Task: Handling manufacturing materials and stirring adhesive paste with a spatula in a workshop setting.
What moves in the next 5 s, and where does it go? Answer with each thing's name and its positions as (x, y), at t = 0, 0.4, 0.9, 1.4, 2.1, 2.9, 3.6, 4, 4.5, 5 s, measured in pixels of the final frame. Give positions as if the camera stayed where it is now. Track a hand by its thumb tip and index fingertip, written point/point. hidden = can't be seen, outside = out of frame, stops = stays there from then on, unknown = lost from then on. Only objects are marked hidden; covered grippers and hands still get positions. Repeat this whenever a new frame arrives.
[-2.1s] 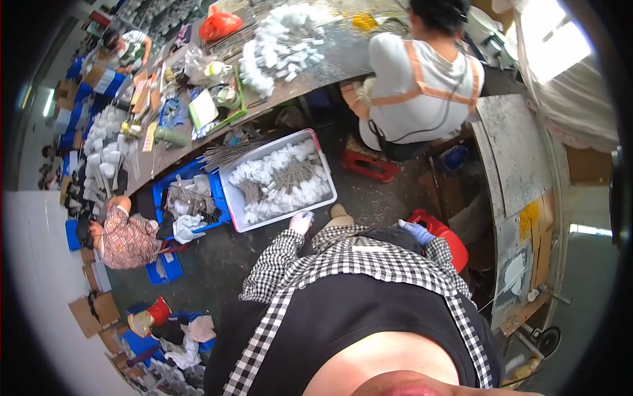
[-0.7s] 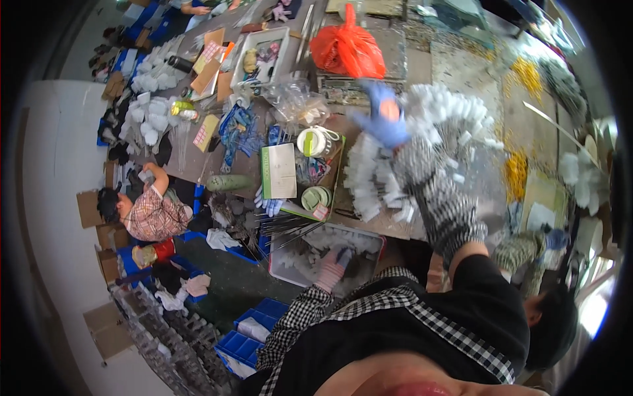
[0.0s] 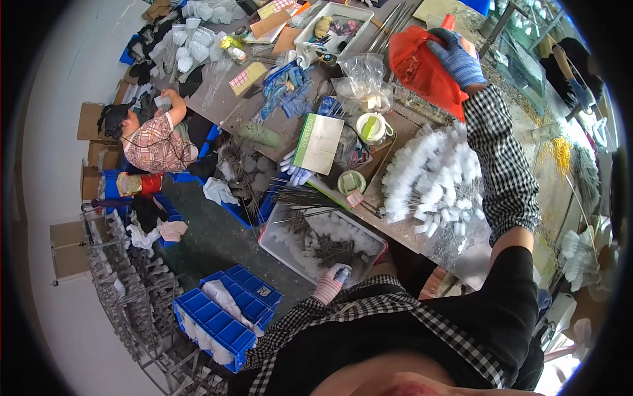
red plastic bag: (423, 67) (317, 107) (293, 97) (299, 96) stops
digital weighing scale: (420, 94) (420, 94) (420, 94) (420, 94) (420, 94) (426, 81) (451, 74) (451, 54) (285, 304) (302, 357)
left hand: (346, 271)/(349, 268) (321, 280)/(322, 276) (321, 297)/(324, 297) (322, 274)/(326, 272) (337, 262)/(343, 260) (397, 52)/(384, 59) (437, 42)/(422, 47) (453, 36)/(430, 19) (241, 342)/(229, 311) (256, 372)/(256, 350)
right hand: (433, 41)/(438, 31) (316, 77)/(322, 69) (304, 103)/(306, 92) (344, 134)/(345, 121) (398, 184)/(400, 172) (470, 84)/(466, 101) (490, 94)/(471, 104) (508, 80)/(480, 65) (383, 290)/(371, 263) (364, 365)/(352, 347)

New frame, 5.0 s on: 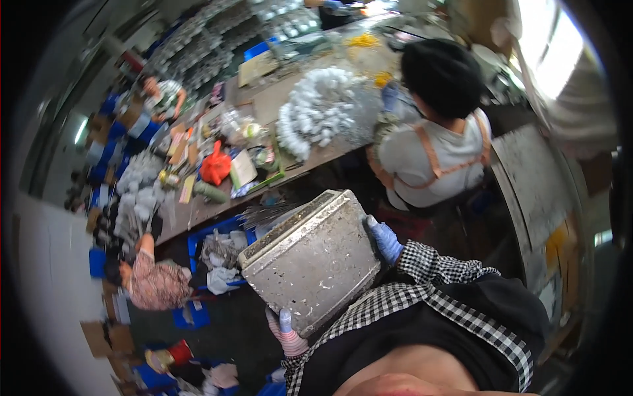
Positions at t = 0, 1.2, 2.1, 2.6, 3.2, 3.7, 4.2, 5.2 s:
digital weighing scale: (312, 260) (398, 257) (454, 234) (480, 202) (479, 204) (480, 193) stops
left hand: (285, 316)/(274, 298) (379, 229)/(382, 216) (441, 197)/(430, 202) (467, 166)/(457, 170) (447, 159)/(443, 169) (406, 242)/(403, 244) (415, 324)/(414, 321) (434, 352)/(433, 350)
right hand: (371, 216)/(360, 232) (460, 295)/(451, 281) (497, 263)/(483, 268) (510, 250)/(500, 264) (466, 277)/(467, 280) (452, 300)/(452, 299) outside outside

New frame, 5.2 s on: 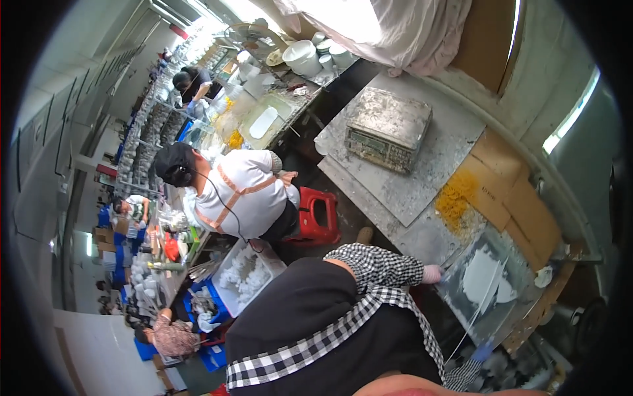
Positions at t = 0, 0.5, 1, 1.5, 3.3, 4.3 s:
glass plate with white paste: (487, 282) (488, 269) (412, 129) (386, 118) (391, 123) (393, 117)
left hand: (444, 282)/(443, 282) (438, 273)/(438, 271) (375, 142)/(375, 149) (355, 130)/(357, 138) (312, 259)/(322, 260) (277, 293)/(280, 297)
right hand: (486, 339)/(492, 337) (502, 335)/(503, 338) (473, 201)/(472, 208) (438, 191)/(445, 193) (430, 168)/(432, 163) (369, 262)/(372, 259)

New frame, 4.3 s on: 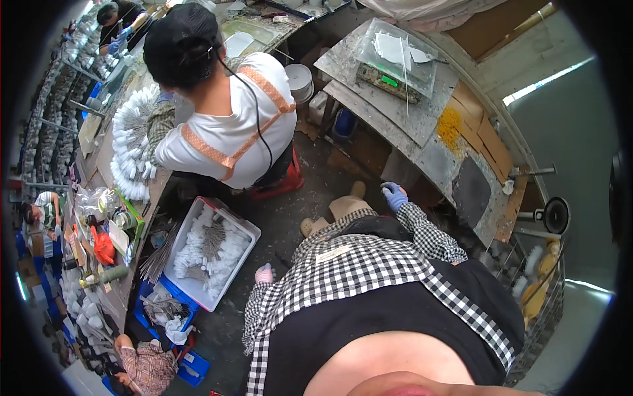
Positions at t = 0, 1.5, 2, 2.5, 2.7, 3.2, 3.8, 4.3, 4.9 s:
left hand: (269, 261)/(272, 266) (279, 256)/(281, 258) (277, 263)/(278, 262) (285, 243)/(285, 241) (294, 223)/(293, 221) (328, 151)/(326, 151) (293, 107)/(295, 112) (279, 97)/(286, 104) (276, 100)/(285, 105)
right hand: (385, 190)/(384, 186) (372, 217)/(372, 214) (374, 220)/(374, 217) (385, 200)/(384, 198) (388, 175)/(387, 173) (413, 139)/(414, 138) (419, 144)/(421, 145) (420, 146)/(424, 150) (421, 148)/(425, 151)

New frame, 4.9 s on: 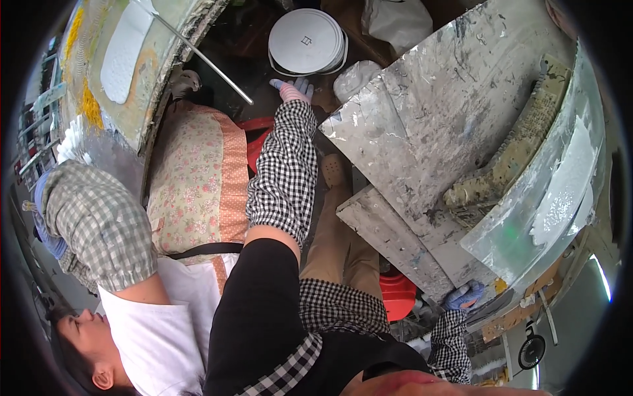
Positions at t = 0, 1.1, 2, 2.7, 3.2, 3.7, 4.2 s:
small white bucket: (309, 44) (309, 47) (318, 178) (358, 342) outside outside (396, 385)
round white bucket lid: (306, 41) (303, 46) (320, 191) (364, 370) outside outside outside
left hand: (271, 81)/(291, 79) (300, 49)/(307, 58) (316, 173)/(316, 178) (331, 311)/(332, 320) outside (408, 390)/(406, 384) (395, 366)/(399, 356)
right hand: (466, 285)/(470, 282) (467, 281)/(469, 278) (465, 269)/(468, 266) (445, 308)/(447, 299) (404, 353)/(407, 345) (433, 366)/(436, 360) (416, 352)/(416, 352)

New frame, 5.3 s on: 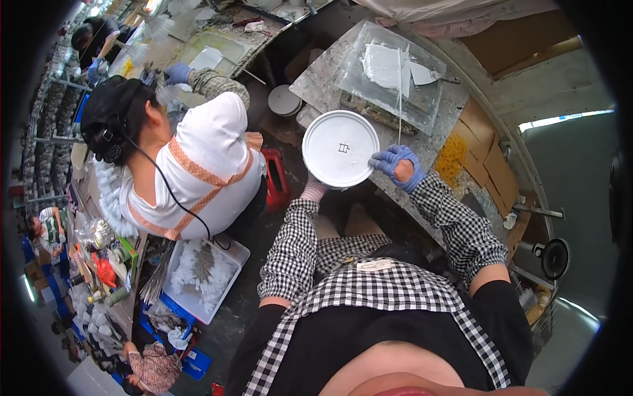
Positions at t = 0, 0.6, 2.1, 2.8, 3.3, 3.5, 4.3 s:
small white bucket: (340, 152) (330, 138) (329, 131) (336, 136) (323, 129) (320, 129) (288, 151)
round white bucket lid: (341, 148) (336, 133) (335, 124) (349, 98) (402, 146) (420, 167) (472, 165)
left hand: (322, 155)/(326, 154) (327, 177)/(324, 170) (317, 160)/(315, 155) (315, 158)/(320, 154) (313, 170)/(315, 164) (307, 171)/(309, 164) (291, 188)/(286, 177)
right hand: (386, 166)/(374, 161) (377, 158)/(375, 150) (370, 154)/(363, 144) (380, 116)/(373, 91) (448, 167)/(435, 158) (453, 200)/(442, 189) (477, 189)/(473, 184)

